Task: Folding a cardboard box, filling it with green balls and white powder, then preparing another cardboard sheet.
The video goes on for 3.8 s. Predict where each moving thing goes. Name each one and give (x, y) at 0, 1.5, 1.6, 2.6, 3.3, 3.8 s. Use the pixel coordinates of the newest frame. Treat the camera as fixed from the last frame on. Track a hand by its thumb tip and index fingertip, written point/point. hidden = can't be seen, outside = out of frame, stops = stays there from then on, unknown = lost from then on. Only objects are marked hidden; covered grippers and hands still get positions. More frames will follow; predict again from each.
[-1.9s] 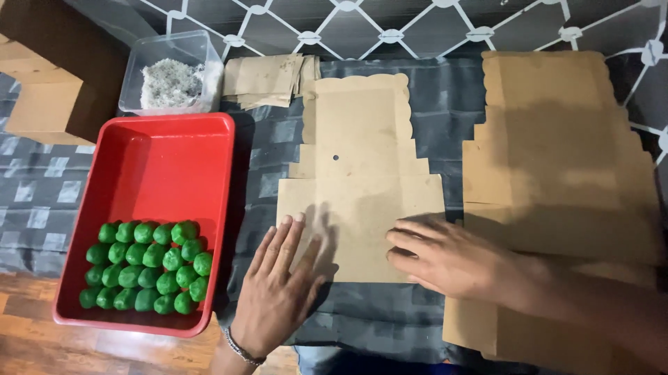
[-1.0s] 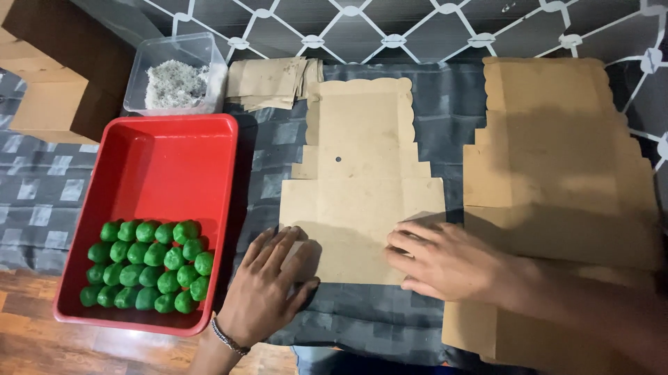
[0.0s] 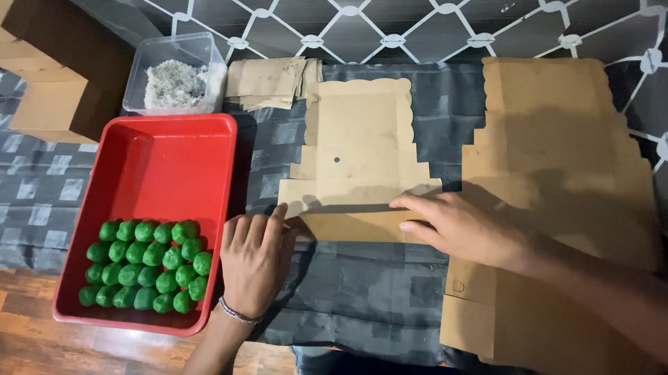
left hand: (297, 228)/(283, 207) (343, 233)/(316, 234) (346, 235)/(318, 232) (376, 302)/(364, 227) (338, 279)/(296, 211) (344, 284)/(326, 214)
right hand: (403, 226)/(397, 209) (409, 252)/(405, 253) (400, 252)/(382, 244) (415, 236)/(397, 236) (417, 237)/(401, 235) (417, 239)/(394, 231)

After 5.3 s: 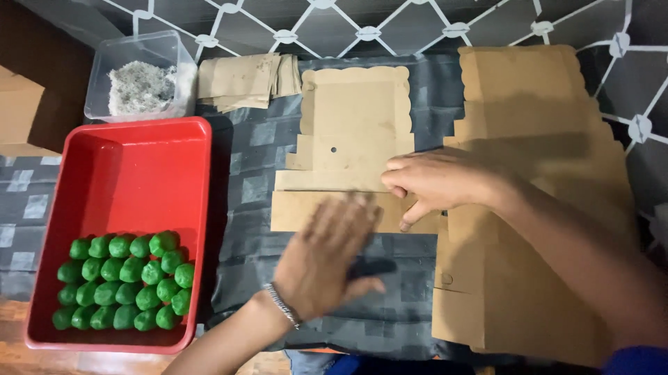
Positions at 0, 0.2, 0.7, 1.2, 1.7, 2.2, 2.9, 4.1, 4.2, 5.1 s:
left hand: (388, 288)/(378, 207) (383, 298)/(375, 226) (354, 291)/(349, 227) (343, 283)/(324, 217) (344, 287)/(340, 224) (345, 285)/(336, 223) (342, 284)/(338, 225) (341, 282)/(338, 221) (342, 282)/(340, 226) (387, 300)/(368, 226)
right hand: (404, 231)/(409, 195) (406, 230)/(410, 195) (416, 229)/(410, 198) (347, 229)/(366, 214) (358, 230)/(384, 209) (368, 237)/(390, 207) (387, 237)/(410, 208) (385, 232)/(410, 207) (387, 232)/(407, 206) (389, 231)/(406, 203)

